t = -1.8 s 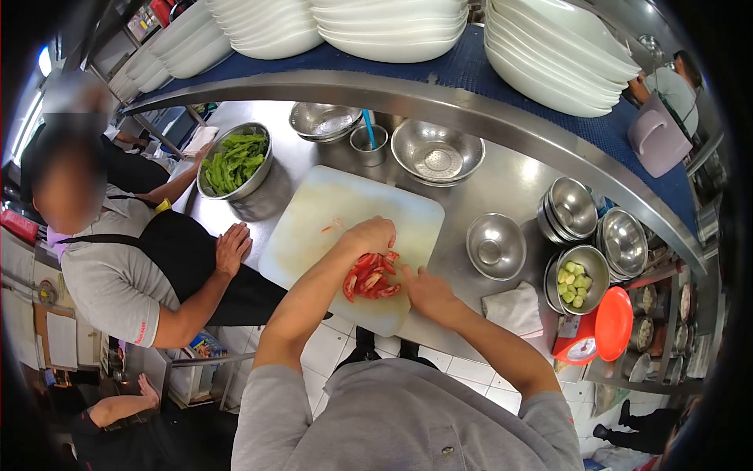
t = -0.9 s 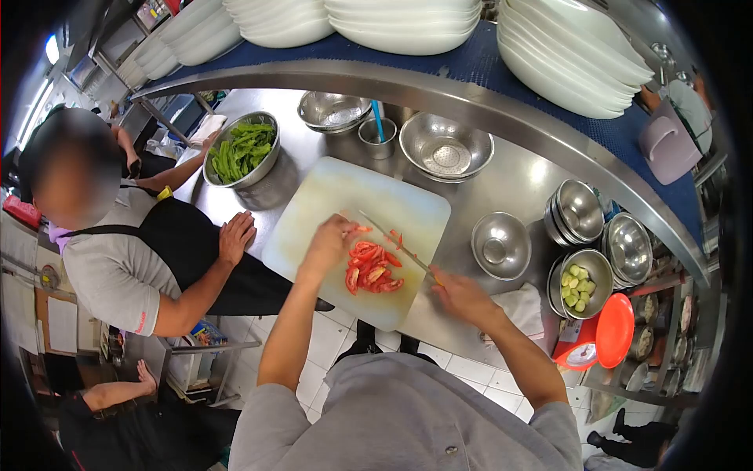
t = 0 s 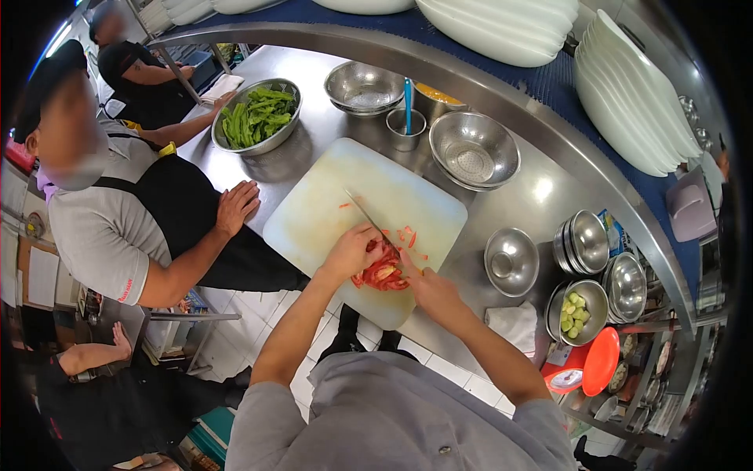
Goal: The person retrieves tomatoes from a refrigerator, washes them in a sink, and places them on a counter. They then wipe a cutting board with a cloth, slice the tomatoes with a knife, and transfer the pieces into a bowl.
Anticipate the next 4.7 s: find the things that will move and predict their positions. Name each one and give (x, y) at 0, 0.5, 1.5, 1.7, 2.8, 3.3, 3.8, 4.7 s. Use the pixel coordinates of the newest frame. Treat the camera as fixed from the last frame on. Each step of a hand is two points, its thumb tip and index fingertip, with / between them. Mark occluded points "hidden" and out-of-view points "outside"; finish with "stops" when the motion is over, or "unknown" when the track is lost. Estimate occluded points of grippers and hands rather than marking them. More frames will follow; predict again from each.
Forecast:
chef's knife with orange handle: (386, 239) (399, 257) (381, 261) (379, 259) (367, 262) (371, 270) (372, 287) (355, 262)
left hand: (378, 249)/(377, 243) (377, 251)/(374, 245) (365, 262)/(365, 255) (361, 259)/(360, 252) (351, 269)/(352, 262) (347, 290)/(353, 279) (353, 283)/(355, 274) (351, 275)/(353, 271)
right hand: (418, 289)/(408, 254) (427, 306)/(423, 271) (402, 317)/(400, 284) (404, 316)/(402, 280) (388, 309)/(385, 274) (393, 324)/(391, 288) (380, 335)/(385, 301) (362, 314)/(371, 284)

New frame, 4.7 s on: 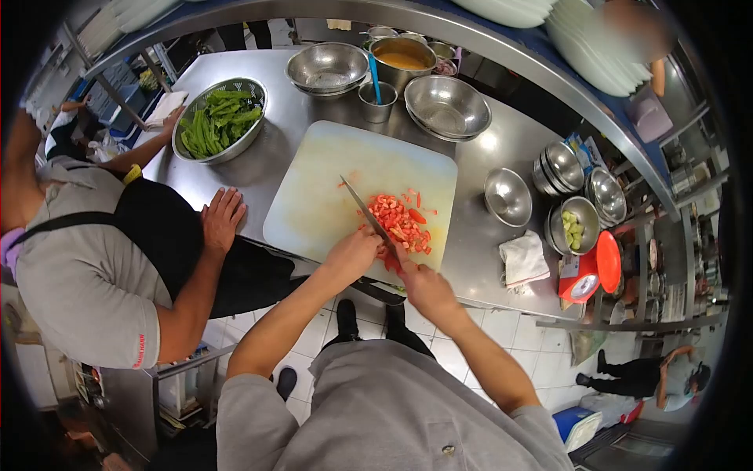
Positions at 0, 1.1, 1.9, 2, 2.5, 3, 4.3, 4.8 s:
chef's knife with orange handle: (381, 232) (379, 229) (403, 225) (404, 230) (418, 234) (447, 198) (442, 210) (443, 209)
left hand: (376, 248)/(377, 243) (342, 213)/(348, 208) (358, 243)/(359, 234) (341, 248)/(341, 240) (356, 297)/(350, 291) (399, 266)/(390, 265) (360, 185)/(365, 182) (365, 228)/(365, 215)
right hand: (404, 281)/(404, 247) (397, 273)/(400, 240) (432, 261)/(423, 228) (446, 267)/(432, 236) (459, 249)/(435, 232) (487, 224)/(469, 201) (452, 256)/(454, 223) (453, 258)/(454, 227)

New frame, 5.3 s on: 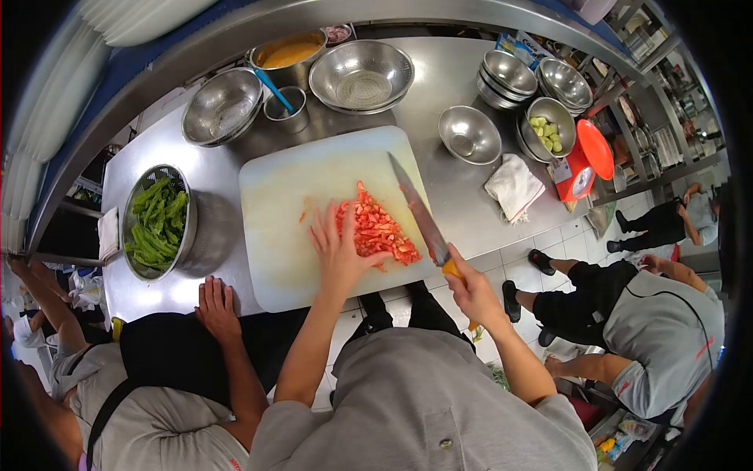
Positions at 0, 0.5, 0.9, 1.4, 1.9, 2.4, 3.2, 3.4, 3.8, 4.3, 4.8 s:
chef's knife with orange handle: (431, 233) (377, 234) (348, 225) (422, 235) (433, 228) (405, 189) (426, 220) (403, 228) (412, 228) (425, 243) (375, 260)
cut tomato pieces: (373, 231) (368, 214) (335, 222) (393, 154) (368, 216) (368, 216) (368, 216) (365, 233) (363, 233) (365, 234) (352, 225)
left hand: (386, 260)/(352, 208) (390, 221)/(362, 195) (300, 215)/(310, 200) (377, 128)/(390, 128) (484, 116)/(476, 114) (331, 194)/(323, 186) (420, 237)/(388, 211) (416, 232)/(378, 212) (384, 234)/(349, 223) (388, 256)/(340, 209) (368, 217)/(349, 204)
right hand: (447, 281)/(447, 248) (384, 289)/(391, 256) (386, 287)/(373, 250) (433, 260)/(427, 227) (450, 259)/(437, 228) (438, 211)/(420, 192) (455, 260)/(446, 233) (434, 272)/(426, 243) (442, 265)/(431, 238) (455, 277)/(446, 252) (389, 306)/(389, 272)

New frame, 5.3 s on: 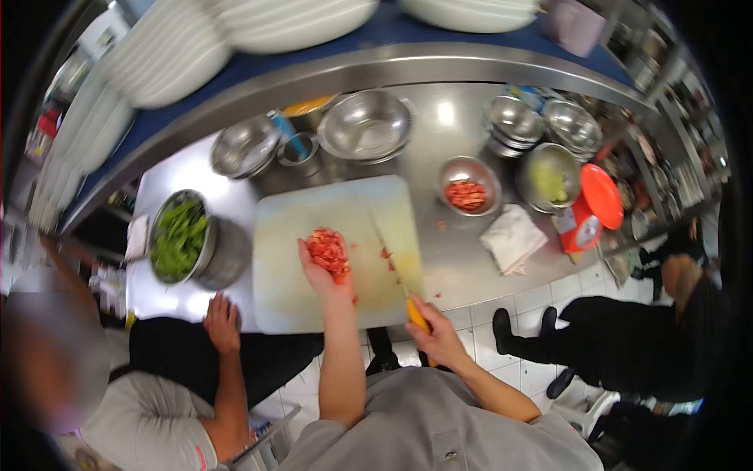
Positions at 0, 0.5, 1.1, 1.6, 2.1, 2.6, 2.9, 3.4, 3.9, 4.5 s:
chef's knife with orange handle: (398, 277) (410, 293) (390, 258) (416, 271) (384, 294) (417, 313) (403, 289) (451, 301) (424, 304) (400, 327)
cut tomato pieces: (327, 252) (466, 192) stops
left hand: (301, 239)/(315, 231) (481, 171)/(470, 173) (329, 279)/(334, 266) (356, 304)/(340, 274) (391, 293)/(337, 255) (342, 250)/(294, 235) (418, 290)/(375, 252) (360, 277)/(348, 260) (329, 298)/(323, 282) (369, 278)/(346, 259)
right hand: (408, 329)/(410, 296) (422, 328)/(417, 298) (432, 289)/(415, 268) (453, 316)/(442, 290) (420, 333)/(411, 308) (460, 351)/(447, 325) (440, 329)/(437, 292) (490, 342)/(484, 317) (465, 329)/(454, 310) (424, 358)/(415, 349)

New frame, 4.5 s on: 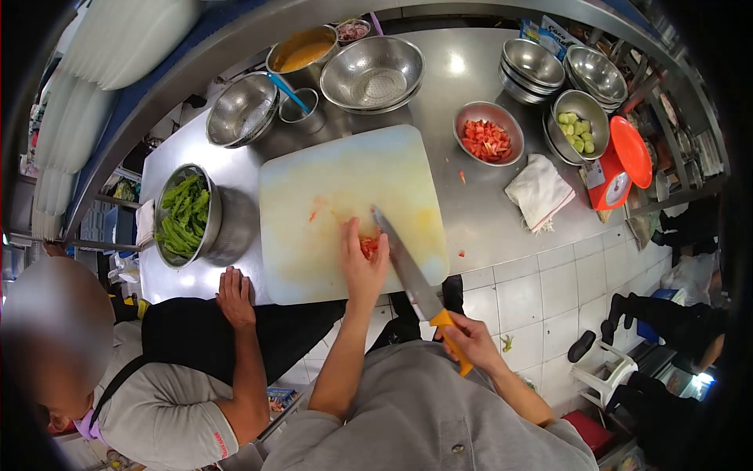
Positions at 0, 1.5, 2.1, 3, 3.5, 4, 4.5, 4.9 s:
chef's knife with orange handle: (421, 292) (470, 274) (415, 199) (402, 183) (402, 183) (402, 183) (427, 182) (509, 265)
white cloth with red stripe: (539, 192) (539, 192) (539, 192) (539, 192) (539, 192) (365, 265) (324, 223) (454, 258)
left hand: (385, 239)/(358, 218) (493, 100)/(484, 106) (352, 231)/(352, 223) (492, 128)/(489, 119) (480, 168)/(477, 165) (324, 264)/(354, 227) (344, 227)/(342, 207) (448, 270)/(455, 257)
right hand: (447, 326)/(438, 315) (495, 316)/(491, 293) (451, 241)/(440, 215) (486, 276)/(475, 268) (537, 179)/(539, 160) (466, 216)/(462, 175) (469, 223)/(468, 193) (505, 310)/(515, 287)

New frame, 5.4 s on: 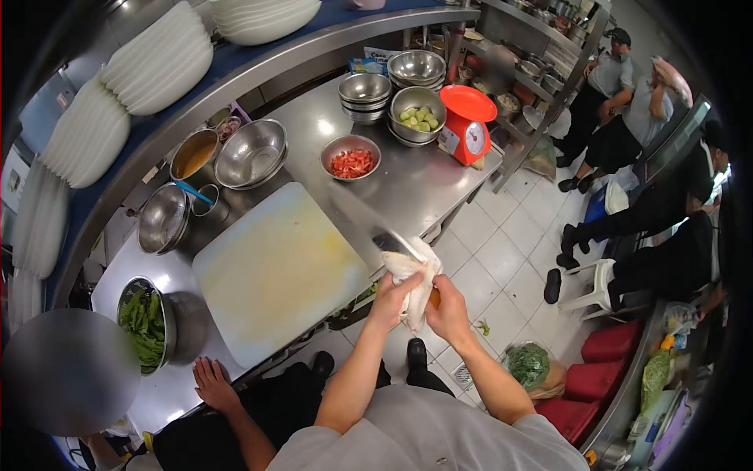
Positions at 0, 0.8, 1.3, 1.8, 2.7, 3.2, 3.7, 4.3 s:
chef's knife with orange handle: (391, 245) (447, 319) (459, 291) (471, 285) (489, 264) (514, 287) (537, 295) (515, 291)
white cloth with red stripe: (413, 280) (310, 274) (241, 296) (344, 265) (385, 245) (311, 182) (406, 250) (257, 310)
left hand: (412, 270)/(414, 255) (308, 265)/(305, 253) (248, 305)/(238, 280) (346, 261)/(340, 245) (372, 232)/(370, 226) (309, 178)/(305, 168) (404, 255)/(413, 240) (270, 313)/(259, 299)
right hand: (427, 293)/(431, 275) (477, 357)/(484, 340) (474, 340)/(479, 326) (482, 334)/(488, 321) (491, 321)/(498, 308) (506, 342)/(515, 331) (526, 347)/(533, 335) (518, 336)/(520, 324)

